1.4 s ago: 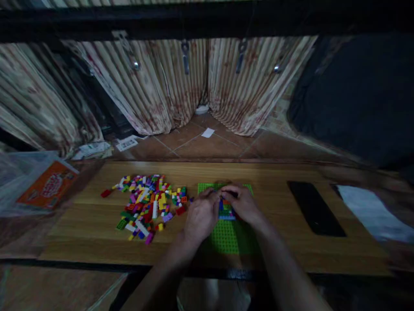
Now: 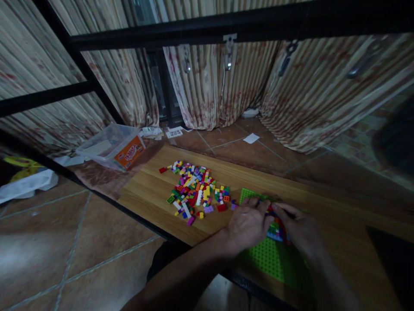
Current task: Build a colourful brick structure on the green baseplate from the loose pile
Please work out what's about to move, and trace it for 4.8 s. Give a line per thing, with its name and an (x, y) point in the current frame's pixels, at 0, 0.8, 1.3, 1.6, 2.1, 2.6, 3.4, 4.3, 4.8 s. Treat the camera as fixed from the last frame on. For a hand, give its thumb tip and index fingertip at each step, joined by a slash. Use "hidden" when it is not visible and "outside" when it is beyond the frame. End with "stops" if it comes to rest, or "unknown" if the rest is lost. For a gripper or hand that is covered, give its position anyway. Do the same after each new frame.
long white brick: hidden hidden hidden hidden (210, 197) (214, 197) (217, 201) (224, 192) (228, 196)
short white brick: hidden hidden hidden hidden hidden hidden (206, 189) (221, 184) (225, 187)
left hand: (275, 219)/(270, 203) (216, 166)/(218, 163) (181, 161)/(181, 159) (188, 181)/(190, 177) (191, 186)/(192, 182) (198, 189)/(198, 185) (204, 196)/(206, 187) (225, 193)/(224, 189) (231, 199)/(227, 198)
right hand: (274, 206)/(270, 206) (225, 209)/(220, 206) (197, 213)/(193, 197) (206, 208)/(206, 195) (215, 204)/(213, 196) (216, 203)/(213, 197) (217, 203)/(214, 197) (223, 195)/(221, 192) (226, 198)/(225, 196)

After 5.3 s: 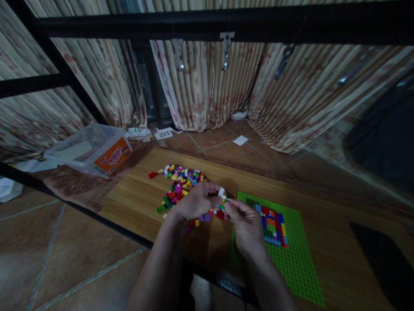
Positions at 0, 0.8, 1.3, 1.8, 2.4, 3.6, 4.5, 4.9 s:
long white brick: (226, 200) hidden hidden (220, 203) (221, 201) (254, 194) (269, 214) (268, 213)
short white brick: (222, 193) (210, 188) (221, 191) (215, 185) (219, 186) hidden hidden hidden
left hand: (228, 205)/(225, 207) (209, 196)/(211, 198) (227, 202)/(225, 199) (222, 194)/(220, 190) (227, 197)/(223, 192) (242, 200)/(241, 195) (263, 210)/(266, 204) (268, 209)/(267, 207)
right hand: (225, 204)/(224, 202) (216, 206)/(210, 200) (222, 197)/(220, 195) (224, 204)/(218, 202) (224, 201)/(220, 202) (261, 200)/(255, 196) (279, 217)/(269, 214) (277, 215)/(271, 215)

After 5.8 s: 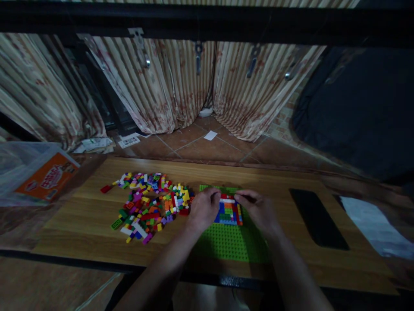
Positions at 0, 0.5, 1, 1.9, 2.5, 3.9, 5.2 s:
small yellow brick: hidden hidden hidden hidden (215, 191) (232, 193) (229, 195)
left hand: (219, 194)/(223, 194) (223, 195)/(225, 196) (223, 195)/(224, 193) (182, 196)/(191, 186) (208, 192)/(207, 184) (216, 192)/(213, 191) (219, 194)/(216, 192)
right hand: (235, 194)/(235, 194) (233, 196)/(233, 195) (233, 197)/(233, 197) (237, 190)/(235, 191) (218, 194)/(216, 190) (236, 192)/(230, 183) (228, 192)/(227, 188)

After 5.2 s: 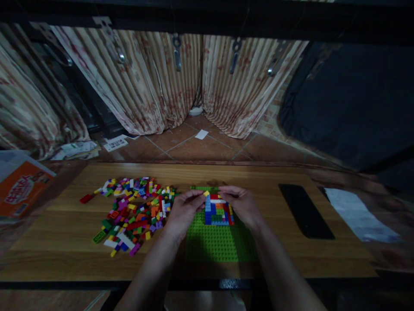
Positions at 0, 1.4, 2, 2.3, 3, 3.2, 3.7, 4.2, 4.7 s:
small yellow brick: (206, 194) (214, 197) (221, 197) stops
left hand: (209, 197)/(206, 195) (212, 195)/(212, 201) (207, 196)/(208, 192) (211, 200)/(213, 193) (219, 208)/(220, 193) (220, 210)/(220, 193) (222, 212)/(219, 195) (222, 214)/(219, 195) (223, 216)/(220, 198)
right hand: (218, 194)/(217, 189) (218, 200)/(213, 194) (229, 196)/(226, 196) (227, 197)/(225, 198) (230, 192)/(228, 192) (227, 194)/(226, 193) (226, 196)/(224, 196) (230, 190)/(226, 194) (225, 195)/(223, 196)

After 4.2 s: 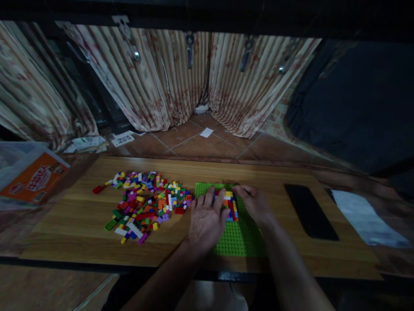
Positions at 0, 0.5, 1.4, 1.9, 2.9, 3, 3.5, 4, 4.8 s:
small white brick: hidden hidden hidden (167, 203) (243, 191) (241, 192) (234, 194) stops
left hand: (226, 209)/(224, 191) (227, 212)/(225, 194) (167, 208)/(180, 188) (168, 206)/(177, 188) (213, 199)/(210, 180) (212, 198)/(209, 182) (213, 200)/(211, 187) stops
right hand: (235, 186)/(230, 190) (230, 191)/(228, 192) (231, 190)/(231, 193) (232, 190)/(231, 193) (244, 195)/(240, 196) (244, 196)/(239, 197) (233, 198)/(234, 194) (230, 199)/(230, 192) (236, 193)/(234, 190)

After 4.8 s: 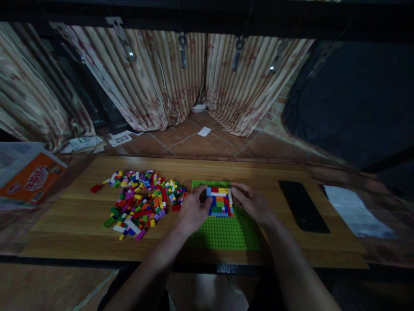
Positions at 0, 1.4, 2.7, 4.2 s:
small purple brick: hidden hidden (180, 191) (212, 197)
left hand: (209, 198)/(209, 186) (213, 200)/(210, 186) (182, 194)/(182, 194) (214, 196)/(210, 199)
right hand: (232, 190)/(229, 187) (230, 193)/(229, 187) (230, 187)/(228, 184) (213, 200)/(209, 195)

